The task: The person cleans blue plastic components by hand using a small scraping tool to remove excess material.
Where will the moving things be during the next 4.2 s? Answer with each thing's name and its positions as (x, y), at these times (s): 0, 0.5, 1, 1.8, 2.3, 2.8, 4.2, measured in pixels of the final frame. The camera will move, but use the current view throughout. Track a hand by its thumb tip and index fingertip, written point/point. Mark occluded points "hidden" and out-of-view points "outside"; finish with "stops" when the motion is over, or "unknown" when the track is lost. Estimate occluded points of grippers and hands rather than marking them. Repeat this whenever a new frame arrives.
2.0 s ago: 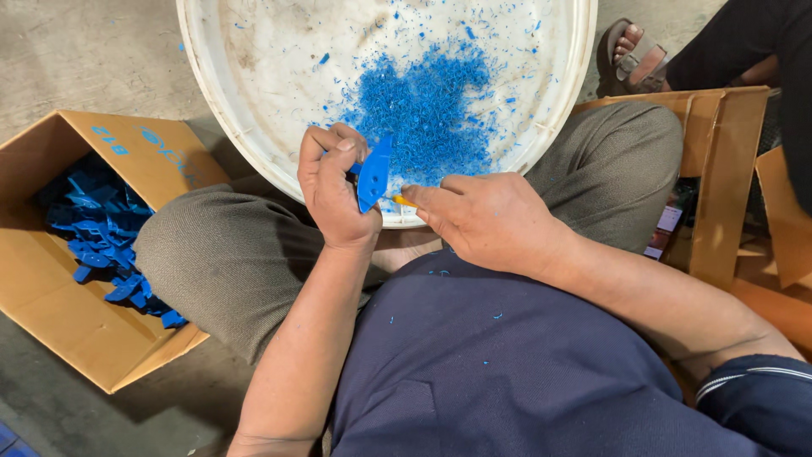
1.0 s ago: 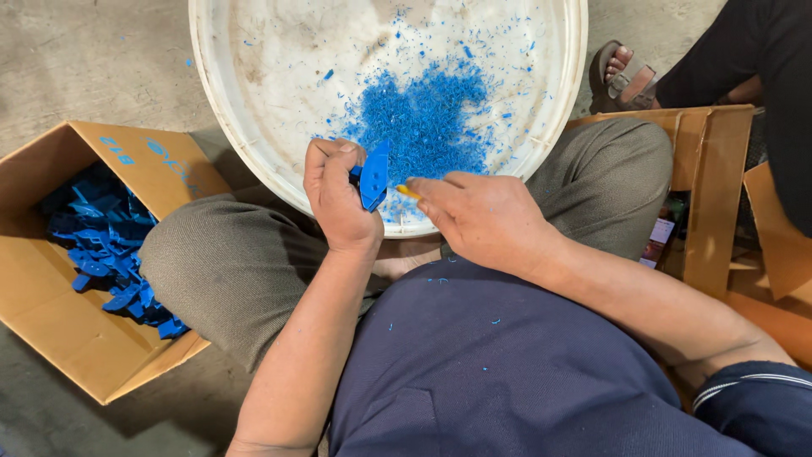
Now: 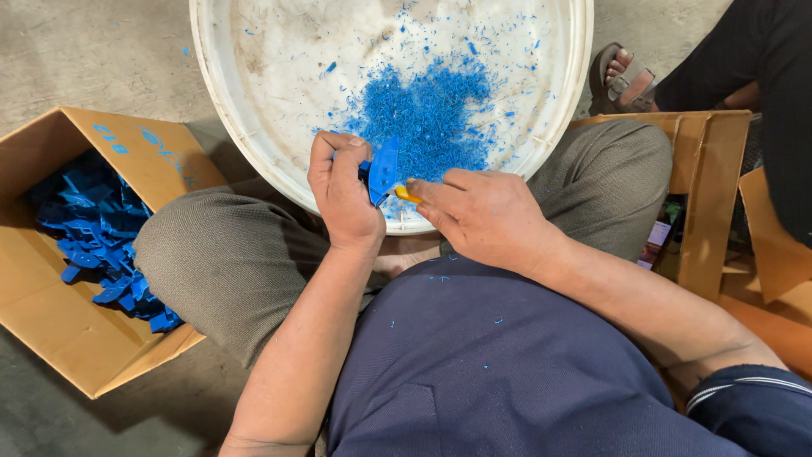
yellow utility knife: (405, 193) (407, 187) (416, 194) (424, 177) (412, 192) (419, 182) (413, 195)
left hand: (355, 147)/(355, 157) (353, 145)/(354, 156) (349, 144)/(348, 148) (370, 133)/(362, 152) (369, 144)/(362, 158) (356, 140)/(354, 158) (362, 141)/(360, 163)
right hand: (426, 213)/(409, 188) (426, 206)/(412, 184) (432, 207)/(424, 188) (440, 194)/(428, 171) (425, 204)/(407, 187) (431, 198)/(414, 171) (429, 203)/(415, 209)

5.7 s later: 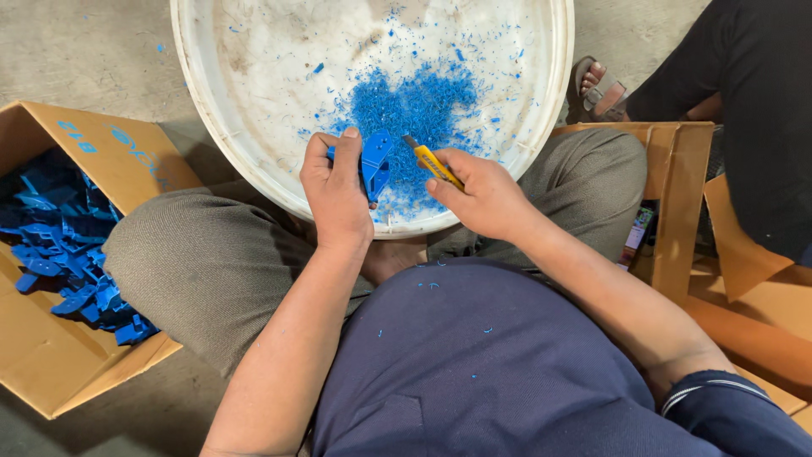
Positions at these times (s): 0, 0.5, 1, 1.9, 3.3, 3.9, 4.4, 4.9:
yellow utility knife: (433, 165) (419, 132) (425, 121) (434, 134) (402, 190) (400, 189) (406, 165) (407, 164)
blue plastic housing: (374, 165) (380, 150) (328, 145) (354, 117) (377, 176) (380, 174) (383, 161) (386, 159)
left hand: (353, 133)/(352, 158) (385, 180)/(369, 131) (360, 174)/(344, 139) (379, 153)/(360, 112) (402, 215)/(395, 166) (404, 209)/(398, 161) (426, 181)/(400, 145) (431, 178)/(395, 140)
right hand: (428, 187)/(431, 169) (411, 157)/(398, 169) (425, 149)/(401, 132) (455, 153)/(428, 151) (416, 197)/(415, 183) (411, 197)/(414, 182) (421, 179)/(418, 159) (426, 180)/(419, 160)

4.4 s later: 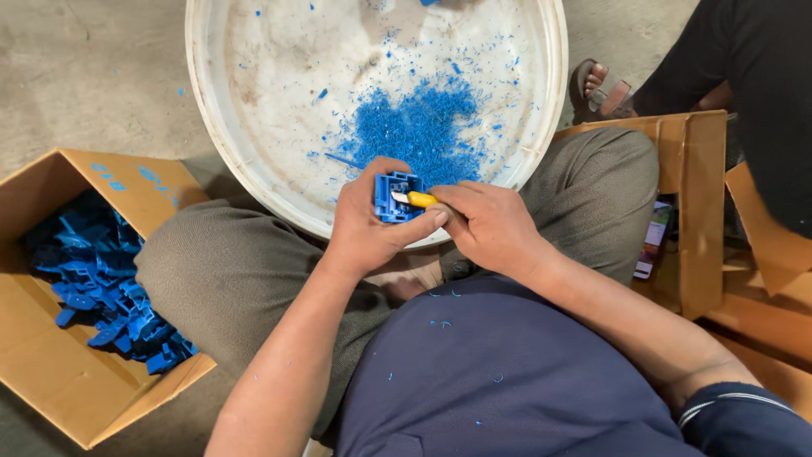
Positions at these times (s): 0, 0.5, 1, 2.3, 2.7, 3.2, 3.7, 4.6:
left hand: (442, 215)/(413, 180) (447, 212)/(407, 175) (448, 207)/(400, 168) (435, 229)/(409, 182) (433, 229)/(409, 180) (434, 228)/(408, 182) (423, 215)/(401, 175) (422, 221)/(405, 182)
right hand: (437, 211)/(432, 192) (441, 212)/(433, 192) (443, 197)/(438, 191) (437, 213)/(439, 201) (440, 212)/(441, 200) (439, 212)/(441, 200) (443, 203)/(449, 209) (438, 206)/(448, 211)

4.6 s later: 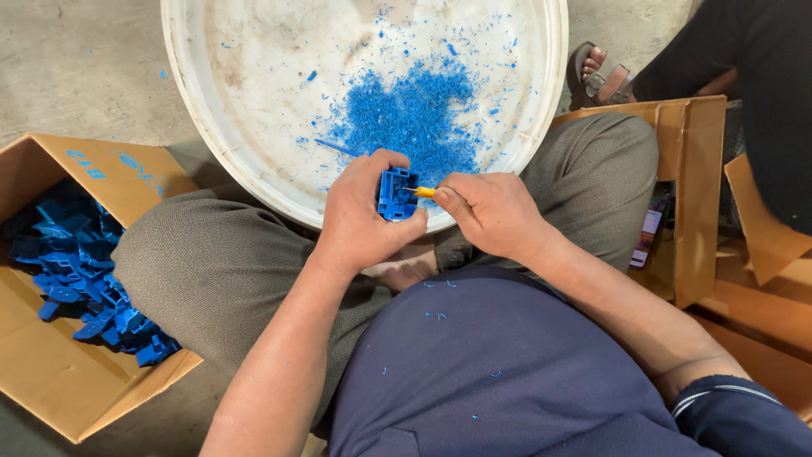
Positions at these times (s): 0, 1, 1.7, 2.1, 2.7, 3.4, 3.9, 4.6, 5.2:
left hand: (420, 209)/(403, 169) (443, 195)/(403, 161) (449, 199)/(407, 158) (441, 198)/(407, 166) (439, 208)/(404, 164) (437, 211)/(406, 166) (433, 209)/(405, 165) (422, 219)/(407, 170) (428, 233)/(416, 180)
right hand: (436, 194)/(447, 199) (441, 189)/(430, 169) (436, 187)/(437, 192) (435, 196)/(435, 197) (439, 193)/(434, 177) (441, 199)/(430, 179) (434, 198)/(428, 188) (439, 204)/(434, 186) (429, 212)/(430, 190)

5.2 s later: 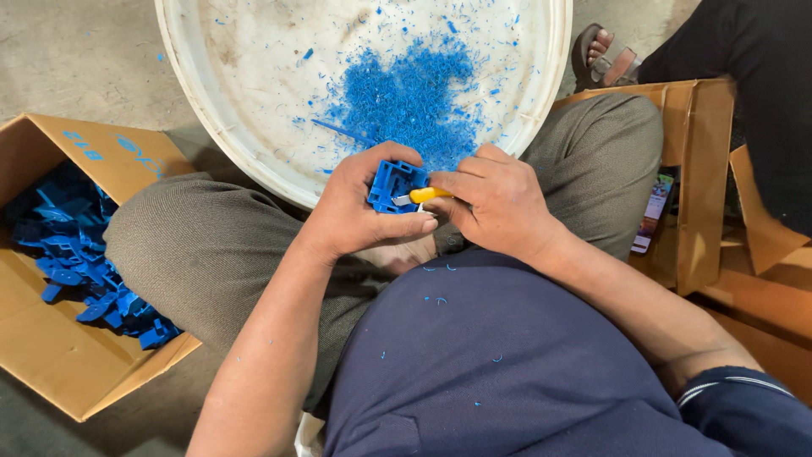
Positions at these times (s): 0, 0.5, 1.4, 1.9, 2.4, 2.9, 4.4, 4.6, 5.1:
yellow utility knife: (426, 194) (419, 186) (417, 197) (452, 160) (422, 139) (441, 146) (461, 152) (465, 148) (478, 137)
blue plastic housing: (397, 188) (392, 180) (395, 186) (389, 177) (342, 167) (346, 184) (395, 153) (405, 153) (386, 148)
left hand: (429, 224)/(417, 170) (435, 208)/(411, 157) (427, 222)/(413, 167) (424, 218)/(401, 149) (374, 191)/(346, 156) (360, 210)/(336, 159) (401, 138)/(400, 132) (414, 140)/(407, 133) (417, 138)/(386, 112)
right hand: (431, 203)/(432, 180) (435, 194)/(429, 176) (428, 203)/(431, 194) (466, 166)/(452, 167) (440, 154)/(421, 159) (437, 164)/(424, 162) (433, 185)/(435, 149) (438, 177)/(438, 155) (478, 152)/(463, 142)

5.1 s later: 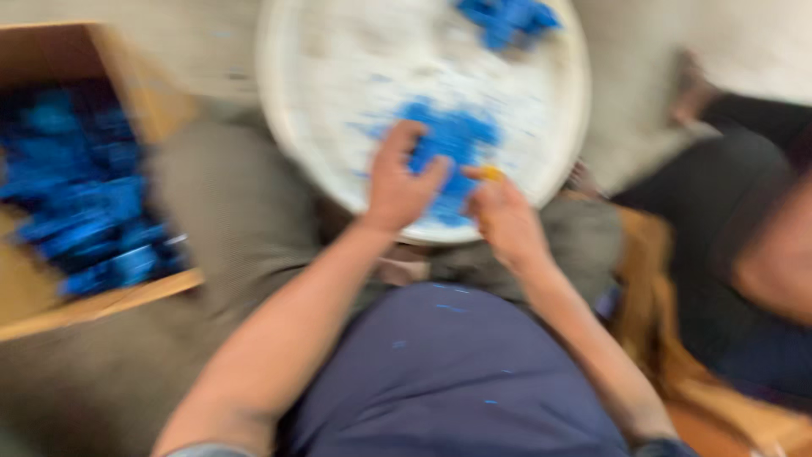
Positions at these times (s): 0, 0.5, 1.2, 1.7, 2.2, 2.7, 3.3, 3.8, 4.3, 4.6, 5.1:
yellow utility knife: (490, 176) (509, 196) (529, 121) (591, 13) (486, 172) (507, 131) (485, 119) (505, 124) (460, 131) (461, 133) (449, 139)
blue plastic housing: (421, 152) (24, 113) hidden hidden hidden hidden hidden hidden hidden hidden hidden
blue plastic housing: (538, 20) (538, 20) (538, 20) (577, 12) (486, 132) (456, 125) (448, 129) (439, 96) (428, 130) (434, 137) (433, 139)
left hand: (451, 153)/(434, 123) (81, 120)/outside (425, 71)/(407, 59) (454, 109)/(429, 85) (451, 110)/(446, 115) (451, 118)/(464, 99) (456, 122)/(458, 101) (429, 80)/(435, 64) (431, 55)/(422, 83) (440, 60)/(431, 81) (446, 70)/(429, 84)
right hand: (489, 186)/(473, 178) (510, 176)/(491, 177) (518, 129)/(514, 129) (566, 30)/(597, 11) (498, 179)/(488, 156) (490, 142)/(486, 110) (476, 123)/(488, 115) (484, 137)/(484, 128) (462, 138)/(446, 117) (403, 183)/(447, 124) (396, 180)/(443, 139)

